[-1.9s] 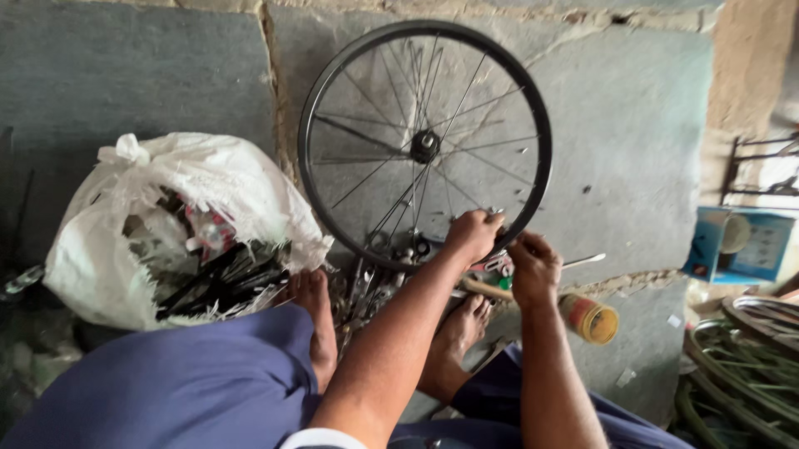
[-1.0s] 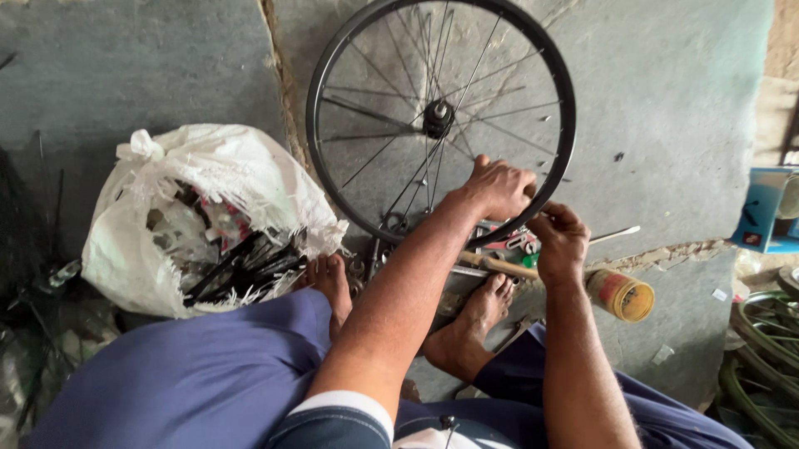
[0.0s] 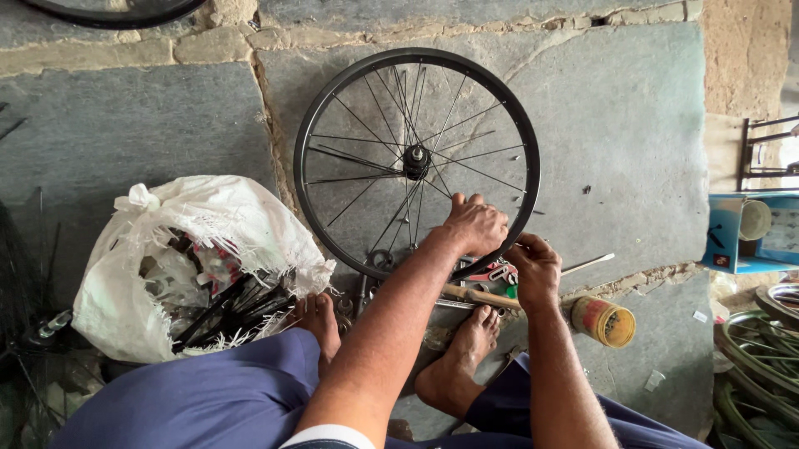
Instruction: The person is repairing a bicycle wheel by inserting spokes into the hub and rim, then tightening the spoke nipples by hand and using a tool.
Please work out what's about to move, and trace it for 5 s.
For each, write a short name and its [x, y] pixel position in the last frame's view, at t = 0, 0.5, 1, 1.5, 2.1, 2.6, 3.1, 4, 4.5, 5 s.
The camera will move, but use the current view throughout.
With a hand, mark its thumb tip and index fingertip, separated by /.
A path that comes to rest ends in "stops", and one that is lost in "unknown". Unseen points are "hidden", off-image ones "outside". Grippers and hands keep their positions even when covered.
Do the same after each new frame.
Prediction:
left hand: [500, 229]/[496, 234] [497, 232]/[494, 228] [505, 225]/[496, 227] [506, 229]/[499, 228] [504, 230]/[483, 215] [483, 246]/[474, 241] [488, 232]/[485, 228] stops
right hand: [507, 248]/[510, 237] [515, 243]/[515, 236] [481, 251]/[488, 251] [484, 254]/[488, 247] [508, 264]/[503, 261] [517, 257]/[515, 255] [503, 257]/[516, 254] [499, 259]/[512, 257] [498, 256]/[510, 255] [496, 258]/[498, 247]

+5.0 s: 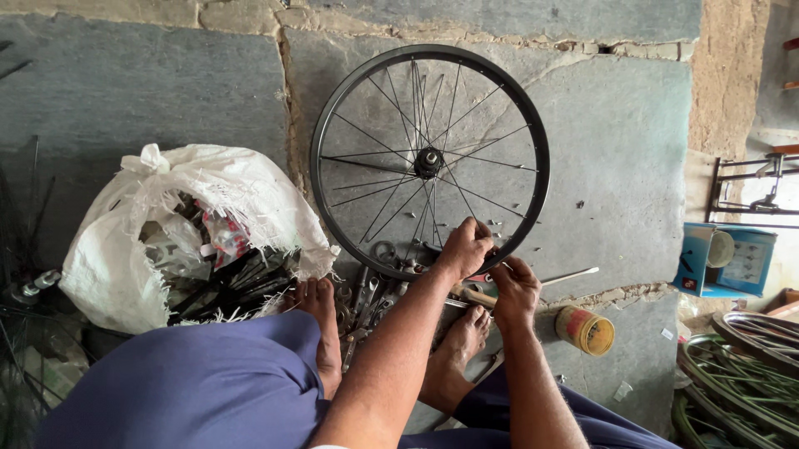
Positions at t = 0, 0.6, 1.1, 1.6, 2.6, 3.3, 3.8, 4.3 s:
left hand: [490, 239]/[486, 237] [485, 252]/[494, 238] [498, 260]/[500, 240] [490, 253]/[500, 238] [492, 250]/[492, 242] [495, 238]/[488, 233] [494, 239]/[488, 231] [489, 234]/[485, 234]
right hand: [494, 264]/[496, 254] [498, 260]/[499, 254] [494, 259]/[496, 252] [494, 256]/[493, 251] [494, 256]/[493, 250] [492, 248]/[492, 243] stops

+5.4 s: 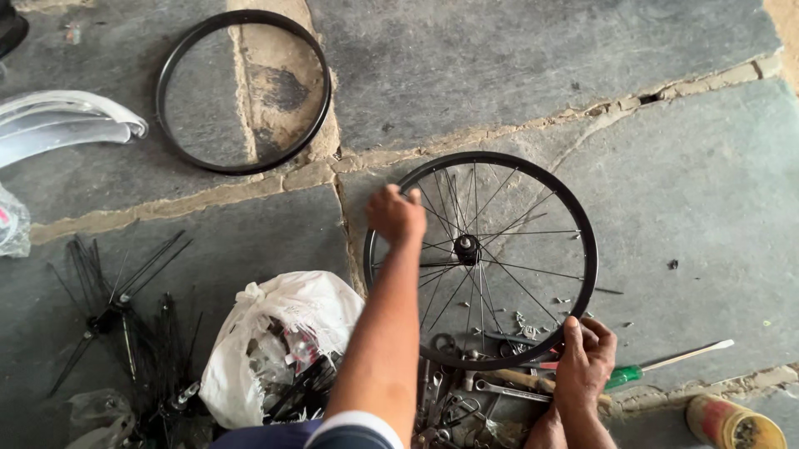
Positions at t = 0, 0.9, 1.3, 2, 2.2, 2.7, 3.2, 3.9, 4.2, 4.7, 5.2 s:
black spoked bicycle wheel: [472, 253] [476, 265] [482, 274] [512, 334] [511, 324] [509, 335] [479, 253] [463, 206] [435, 188] [446, 226] [460, 225]
left hand: [414, 191]/[395, 193] [393, 197]/[386, 186] [545, 387]/[556, 292] [534, 287]/[543, 251] [544, 295]/[552, 251] [543, 268]/[514, 208] [498, 293]/[495, 288] [461, 190]/[462, 194] [424, 163]/[432, 172] [431, 205]/[445, 214] [428, 212]/[439, 194]
right hand: [573, 323]/[583, 322] [573, 332]/[572, 327] [647, 324]/[590, 304] [516, 346]/[502, 321] [478, 335]/[474, 308] [528, 334]/[527, 307] [466, 303]/[461, 292] [467, 268]/[471, 267] [459, 334]/[460, 330] [454, 370]/[451, 360] [470, 261]/[482, 228]

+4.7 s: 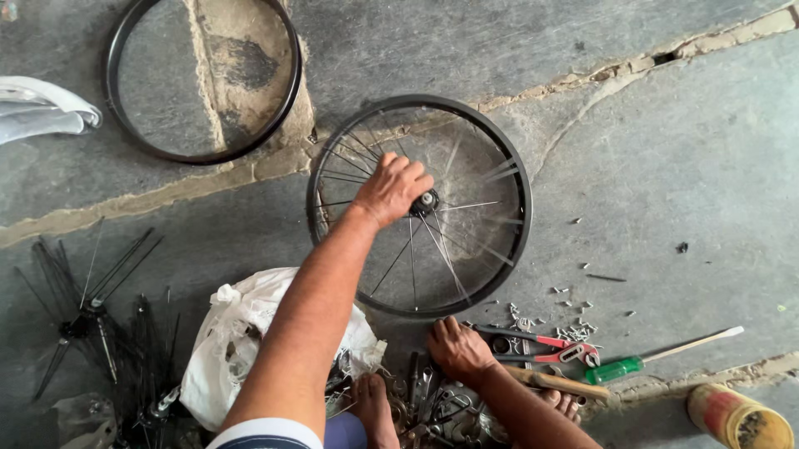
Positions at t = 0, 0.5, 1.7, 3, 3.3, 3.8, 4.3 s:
left hand: [408, 176]/[425, 186] [399, 188]/[409, 167] [429, 240]/[418, 221] [417, 231]/[403, 220] [435, 253]/[434, 257] [443, 261]/[432, 255] [439, 263]/[424, 260]
right hand: [439, 348]/[437, 338] [443, 243]/[454, 206] [443, 235]/[445, 228] [437, 278]/[431, 272] [445, 279]/[434, 275] [492, 279]/[513, 283] [510, 254]/[523, 249]

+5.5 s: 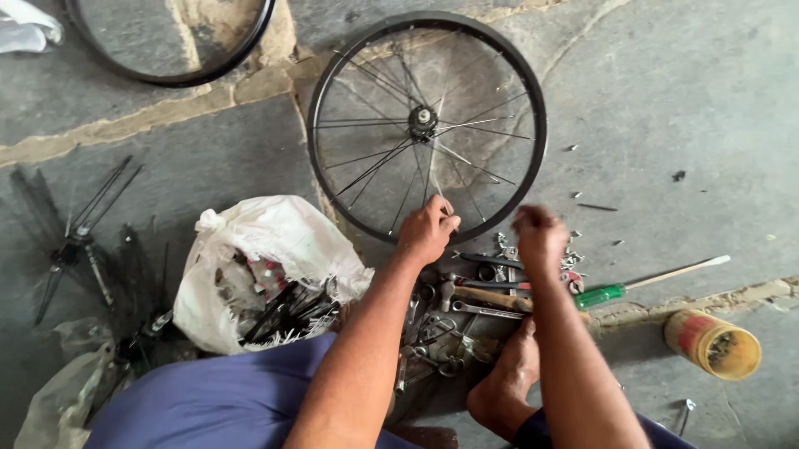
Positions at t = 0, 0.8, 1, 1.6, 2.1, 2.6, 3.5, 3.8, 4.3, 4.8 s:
black spoked bicycle wheel: [424, 123] [413, 129] [415, 128] [408, 129] [407, 131] [414, 129] stops
left hand: [458, 216]/[447, 209] [490, 201]/[479, 202] [497, 199]/[486, 199] [492, 201]/[479, 198] [490, 201]/[479, 201] [488, 206]/[486, 214] [482, 216]/[484, 218] [480, 215]/[486, 219] [486, 213]/[483, 217] [492, 209]/[484, 213]
right hand: [523, 213]/[518, 209] [506, 231]/[517, 228] [506, 228]/[514, 223] [509, 226]/[521, 221] [504, 224]/[516, 221] [502, 229]/[504, 224] [498, 230]/[501, 222] [497, 231]/[501, 223] [493, 234]/[498, 222] [530, 263]/[532, 259]

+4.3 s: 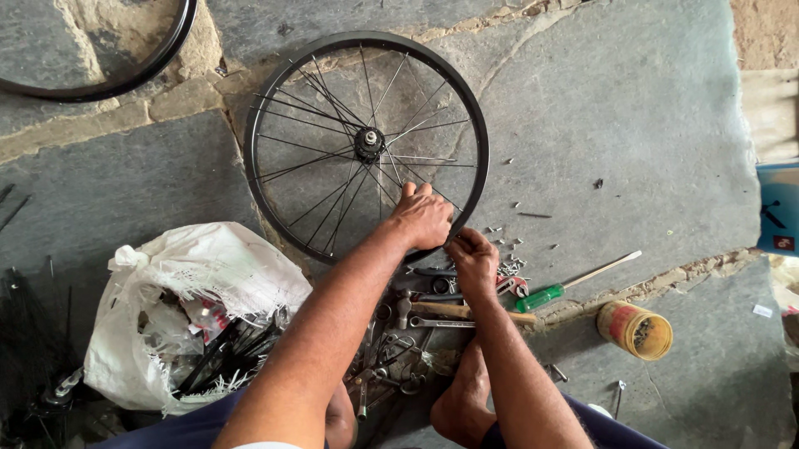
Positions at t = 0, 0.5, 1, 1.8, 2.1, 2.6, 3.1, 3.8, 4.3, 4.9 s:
black spoked bicycle wheel: [368, 145] [369, 144] [373, 144] [373, 144] [373, 144] [373, 144] [373, 144] [393, 162] [384, 157] [402, 170]
green-handled screwdriver: [576, 281] [576, 281] [588, 275] stops
left hand: [439, 224]/[436, 227] [445, 219]/[436, 223] [476, 284]/[474, 285] [472, 289]/[474, 289] [472, 290]/[474, 291] [473, 266]/[471, 266] [428, 223]/[424, 219] [451, 247]/[438, 235] [435, 231]/[420, 222] [470, 248]/[466, 246]
right hand: [447, 243]/[450, 230] [483, 268]/[485, 264] [512, 276]/[514, 273] [524, 282]/[518, 278] [493, 274]/[532, 239] [471, 248]/[480, 210] [505, 271]/[493, 246] [555, 272]/[555, 268] [467, 250]/[462, 256] [511, 256]/[505, 245]

